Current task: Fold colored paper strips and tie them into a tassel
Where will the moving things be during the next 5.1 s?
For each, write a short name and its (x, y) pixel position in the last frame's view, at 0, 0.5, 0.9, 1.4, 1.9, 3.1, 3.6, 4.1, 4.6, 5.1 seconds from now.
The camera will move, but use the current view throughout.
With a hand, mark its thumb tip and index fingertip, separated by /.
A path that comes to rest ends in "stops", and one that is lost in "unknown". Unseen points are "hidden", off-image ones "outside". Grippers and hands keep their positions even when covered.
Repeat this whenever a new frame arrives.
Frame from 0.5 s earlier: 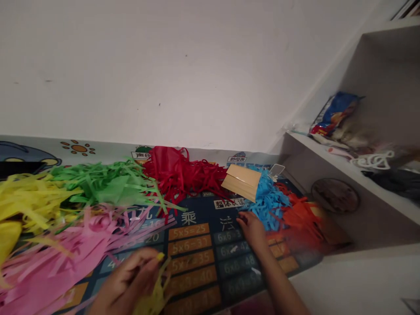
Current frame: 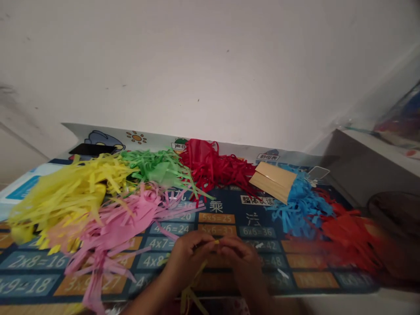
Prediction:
yellow fringed paper strip: (198, 270) (198, 257) (197, 255) (192, 281) (196, 264) (184, 258) (195, 265) outside (202, 291) (202, 299)
white string: hidden hidden hidden hidden hidden hidden hidden hidden (244, 289) (237, 293)
left hand: (214, 242)/(217, 248) (216, 248)/(217, 254) (216, 248)/(217, 253) (212, 246)/(215, 252) (213, 251)/(213, 261) (214, 270)/(218, 273) (216, 283)/(216, 289) (219, 291)/(217, 302) (221, 298)/(207, 309) (220, 285)/(217, 283)
right hand: (222, 247)/(219, 245) (274, 210)/(274, 209) (265, 207)/(261, 207) (219, 250)/(218, 251) (218, 253)/(214, 258) (225, 268)/(222, 274) (230, 288)/(226, 290) (234, 311)/outside outside (384, 288)/(368, 280)

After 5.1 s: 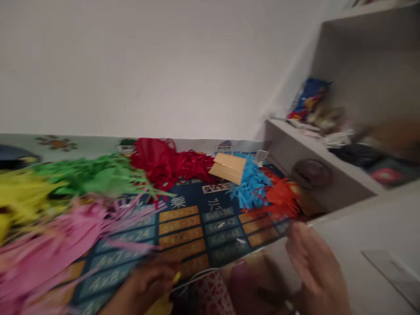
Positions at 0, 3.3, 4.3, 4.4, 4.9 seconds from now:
yellow fringed paper strip: (164, 299) outside hidden hidden hidden
green fringed paper strip: (110, 179) (111, 174) (134, 177) (137, 187) (182, 215)
white string: (197, 277) hidden hidden hidden (234, 206)
left hand: (177, 275)/(176, 276) (97, 176)/(105, 173) (112, 184)/(125, 168) (125, 192)/(135, 175) (168, 231)/(173, 218)
right hand: (289, 224)/(283, 223) (202, 213)/(203, 210) (140, 178)/(129, 193) (144, 194)/(116, 209) (217, 190)/(207, 187)

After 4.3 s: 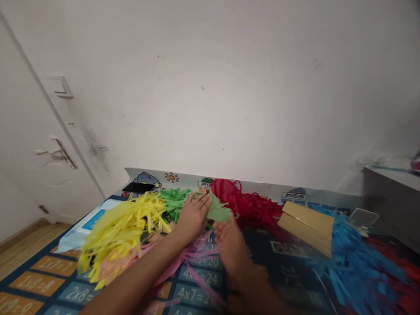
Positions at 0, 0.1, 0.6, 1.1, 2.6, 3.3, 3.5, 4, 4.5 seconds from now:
green fringed paper strip: (217, 209) (219, 219) (255, 266) (259, 297) (254, 274) (253, 270) (253, 267) (250, 268) (255, 266)
left hand: (204, 211)/(212, 200) (212, 221)/(219, 208) (240, 280)/(243, 264) (251, 310)/(250, 293) (238, 282)/(239, 283) (239, 273)/(242, 274) (238, 266)/(238, 272) (236, 260)/(231, 267) (244, 274)/(241, 271)
right hand: (226, 212)/(215, 223) (228, 230)/(207, 235) (301, 250)/(286, 241) outside/(257, 295) (272, 287)/(262, 277) (274, 282)/(267, 286) (270, 273)/(270, 280) (267, 268)/(271, 274) (274, 276)/(269, 277)

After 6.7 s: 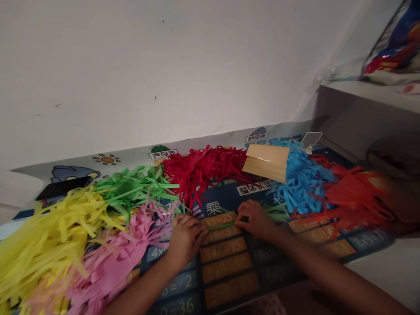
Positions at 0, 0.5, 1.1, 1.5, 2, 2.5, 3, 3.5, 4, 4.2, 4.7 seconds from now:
green fringed paper strip: (221, 226) (221, 222) (230, 280) (220, 281) (215, 270) (222, 284) (225, 293) (229, 292) (226, 291) (227, 291) (230, 295)
left hand: (206, 229)/(207, 231) (214, 229)/(216, 230) (214, 270)/(225, 262) (218, 262)/(226, 259) (200, 242)/(206, 251) (215, 252)/(220, 258) (222, 264)/(226, 268) (222, 267)/(226, 269) (221, 274)/(223, 267) (221, 273)/(223, 275) (223, 278)/(229, 283)
right hand: (236, 221)/(239, 223) (230, 223)/(230, 224) (223, 268)/(228, 269) (222, 260)/(225, 253) (256, 177)/(257, 179) (237, 232)/(234, 234) (230, 262)/(230, 262) (231, 263)/(231, 261) (230, 266)/(229, 268) (231, 267)/(230, 273) (234, 272)/(232, 279)

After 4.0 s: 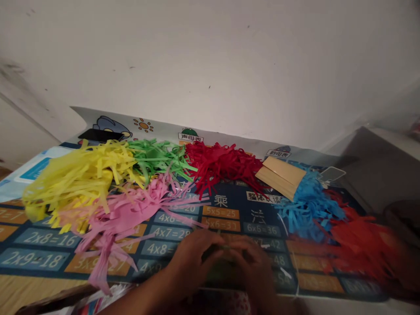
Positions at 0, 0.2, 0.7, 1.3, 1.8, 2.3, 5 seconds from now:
green fringed paper strip: (222, 267) (223, 267) (227, 270) (230, 264) (213, 277) (210, 280) hidden
orange fringed paper strip: (360, 241) (360, 241) (360, 241) (360, 241) (360, 241) (360, 241) (334, 180)
white string: (295, 261) (295, 261) (295, 261) (297, 271) (237, 265) (231, 264) (303, 252)
left hand: (221, 252)/(224, 247) (222, 251)/(223, 254) (224, 255)/(229, 261) (231, 253)/(233, 255) (229, 248)/(222, 246) (225, 254)/(218, 249) unknown
right hand: (230, 250)/(228, 251) (231, 250)/(229, 255) (234, 254)/(231, 259) (287, 217)/(286, 219) (236, 259)/(235, 267) (231, 262)/(232, 269) (370, 168)/(351, 176)

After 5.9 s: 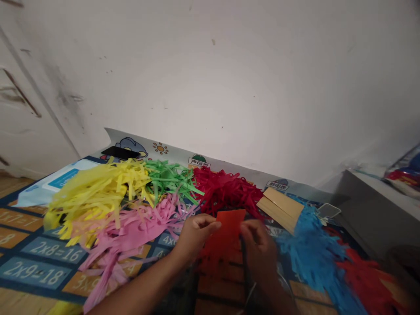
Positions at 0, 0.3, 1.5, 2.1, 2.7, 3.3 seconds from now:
orange fringed paper strip: (226, 232) (222, 237) (221, 250) (224, 250) (226, 252) (227, 255)
left hand: (223, 224)/(218, 227) (229, 233)/(220, 234) (220, 222)/(220, 235) (227, 236)/(223, 243) (232, 263)/(229, 259) (216, 245)/(211, 247)
right hand: (242, 223)/(241, 222) (219, 245)/(224, 234) (221, 242)/(221, 237) (235, 243)/(228, 244) (232, 246)/(240, 257) (241, 245)/(244, 253)

